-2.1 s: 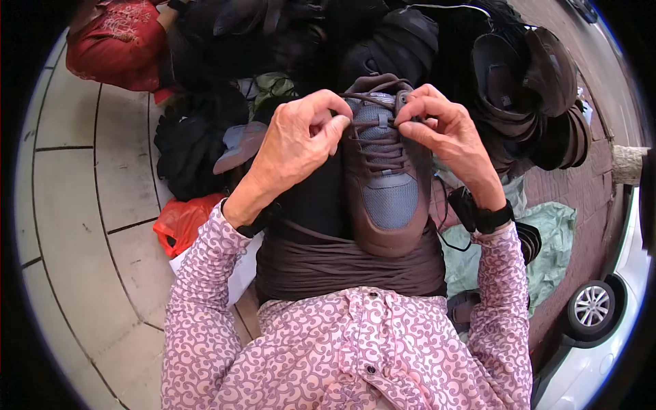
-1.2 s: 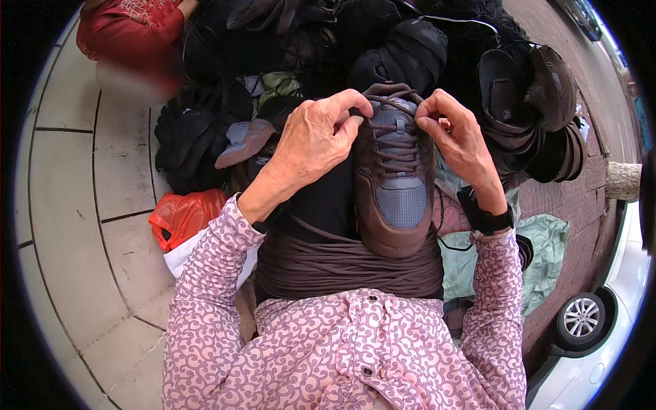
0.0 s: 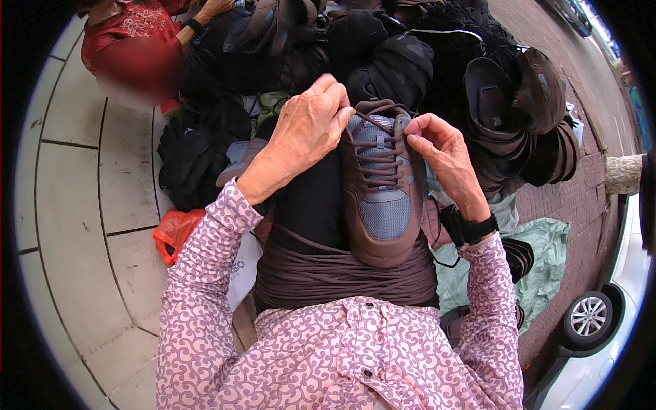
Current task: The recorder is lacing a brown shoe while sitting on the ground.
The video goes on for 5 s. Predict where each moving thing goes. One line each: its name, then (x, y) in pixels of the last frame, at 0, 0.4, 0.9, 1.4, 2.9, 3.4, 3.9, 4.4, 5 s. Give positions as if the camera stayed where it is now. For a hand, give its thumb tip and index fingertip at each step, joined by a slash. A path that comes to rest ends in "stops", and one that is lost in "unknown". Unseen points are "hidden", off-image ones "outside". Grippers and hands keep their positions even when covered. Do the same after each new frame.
brown shoelace: (376, 154) (373, 153) (367, 145) (385, 152) (355, 154) (354, 168) (359, 162) (349, 186) (344, 185)
left hand: (350, 108)/(342, 106) (328, 133)/(318, 134) (321, 94)/(342, 110) (376, 143)/(414, 110) (328, 146)/(346, 147) (327, 167)/(353, 163) (349, 202)/(359, 165) (337, 213)/(347, 195) (337, 197)/(321, 188)
right hand: (409, 137)/(407, 133) (375, 132)/(366, 112) (376, 103)/(374, 109) (394, 68)/(385, 69) (369, 151)/(366, 153) (356, 168)/(365, 159) (363, 173)/(375, 176) (359, 202)/(368, 201) (349, 203)/(361, 203)

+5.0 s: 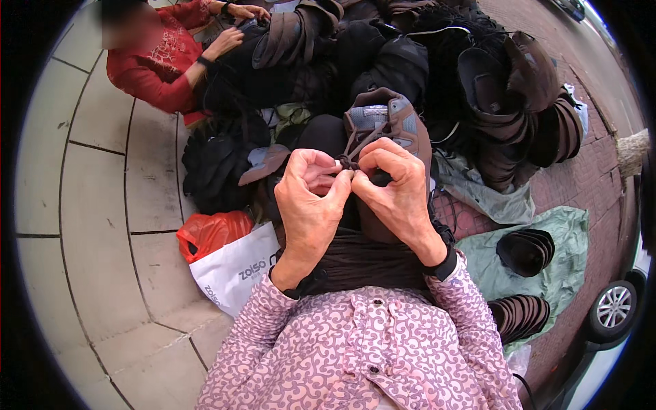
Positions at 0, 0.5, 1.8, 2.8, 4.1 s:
brown and blue shoe upper: (387, 159) (387, 159) (393, 154) (380, 143) (391, 208)
brown shoelace: (351, 159) (345, 165) (365, 115) (352, 126) hidden
left hand: (346, 170)/(330, 163) (338, 179)/(323, 178) (356, 90)/(364, 87) (364, 81)/(369, 83) (377, 95)/(386, 114)
right hand: (356, 175)/(367, 175) (355, 180)/(364, 174) (427, 200)/(436, 175) (450, 160)/(452, 149) (426, 67)/(413, 60)

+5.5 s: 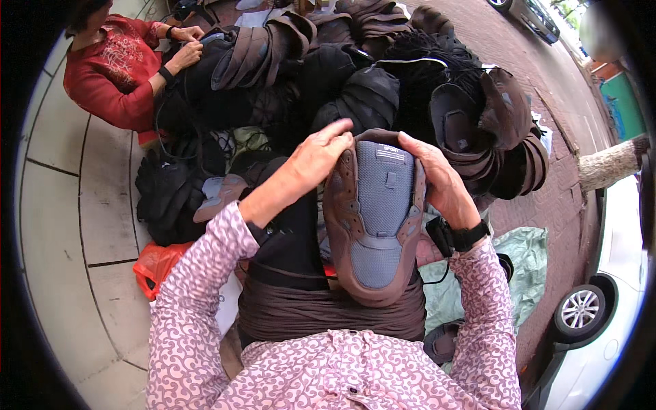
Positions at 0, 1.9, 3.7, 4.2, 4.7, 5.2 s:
brown and blue shoe upper: (374, 215) hidden (356, 206) (358, 211) (355, 210) (362, 219)
right hand: (411, 136)/(389, 136) (374, 162)/(364, 143) (383, 149)/(370, 142) (388, 146)/(371, 154) (392, 146)/(376, 155) (383, 277)/(381, 267)

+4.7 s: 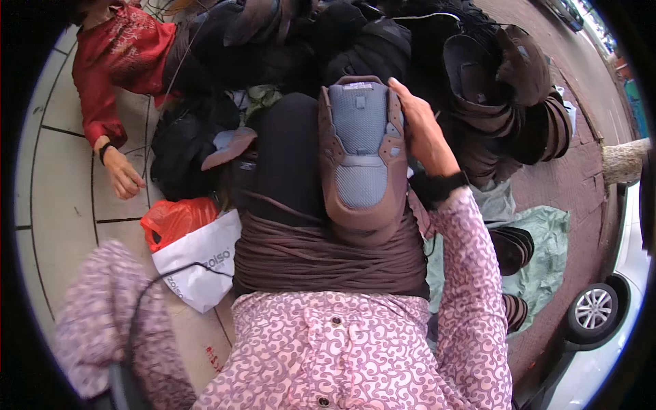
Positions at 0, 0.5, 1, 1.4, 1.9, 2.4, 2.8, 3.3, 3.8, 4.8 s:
brown shoelace: hidden (287, 210) (236, 203) (328, 186) (381, 189) (366, 187) (382, 158) (380, 159) (376, 160) (367, 158)
left hand: (283, 214)/(291, 184) (269, 211)/(267, 195) (170, 178)/(167, 173) (181, 178)/(182, 182) (204, 207)/(201, 209) (327, 163)/(326, 139) (364, 174)/(354, 138) (364, 176)/(353, 139) (363, 176)/(354, 140) (356, 175)/(354, 137)
right hand: (397, 83)/(382, 95) (381, 208)/(376, 193) (333, 259)/(315, 208) (599, 204)/(599, 230) (627, 223)/(633, 190) (407, 171)/(405, 158) (392, 161)/(394, 155) (390, 160)/(390, 156) (386, 160)/(387, 157) (382, 163)/(377, 147)

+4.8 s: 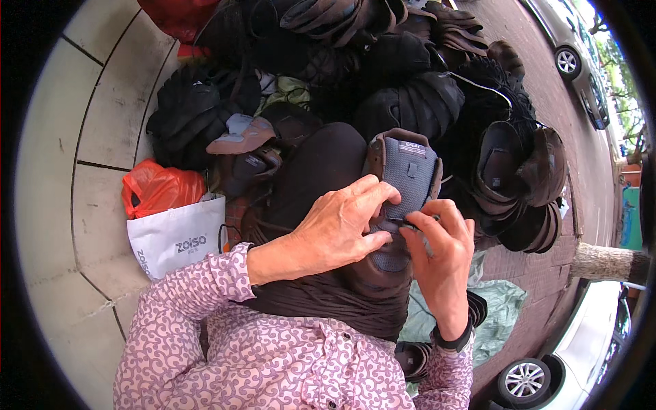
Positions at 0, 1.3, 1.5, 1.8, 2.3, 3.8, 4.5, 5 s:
brown shoelace: (398, 223) (320, 195) (299, 196) (284, 196) (417, 229) (468, 322) (463, 271) (430, 279)
left hand: (381, 234)/(394, 199) (125, 145)/(129, 125) (79, 177)/(79, 166) (51, 197)/(50, 189) (85, 111)/(85, 92) (459, 328)/(482, 299) (413, 254)/(414, 248) (421, 261)/(431, 255)
right hand: (409, 233)/(411, 218) (434, 189)/(426, 180) (425, 195)/(419, 180) (392, 242)/(396, 205) (448, 240)/(447, 228) (496, 313)/(492, 311) (543, 304)/(542, 297) (444, 300)/(434, 298)

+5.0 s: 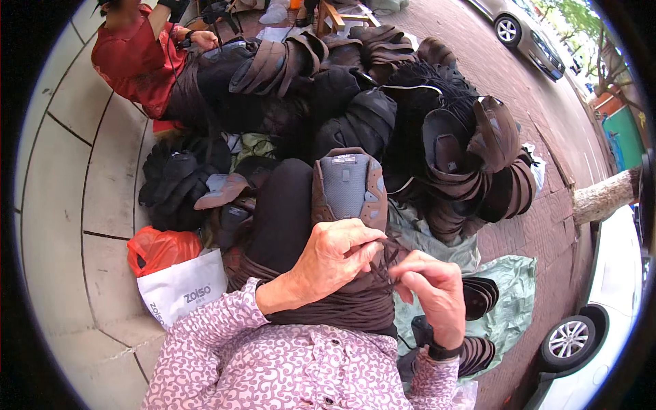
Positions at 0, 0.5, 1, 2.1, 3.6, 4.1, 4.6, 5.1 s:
brown and blue shoe upper: (348, 210) (348, 210) (348, 210) (348, 210) (338, 218) (339, 223) (342, 260) (345, 256)
brown shoelace: (387, 258) (388, 265) (395, 269) (412, 234) (352, 117) (434, 144) (498, 191) (464, 191)
left hand: (375, 245)/(382, 238) (378, 257)/(388, 245) (382, 270)/(391, 268) (340, 279)/(345, 286) outside unknown
right hand: (408, 274)/(397, 273) (404, 256)/(400, 245) (422, 249)/(419, 244) (505, 173)/(503, 170) (342, 234)/(343, 212) (341, 207)/(348, 209) (360, 210)/(360, 221) (392, 225)/(393, 222)

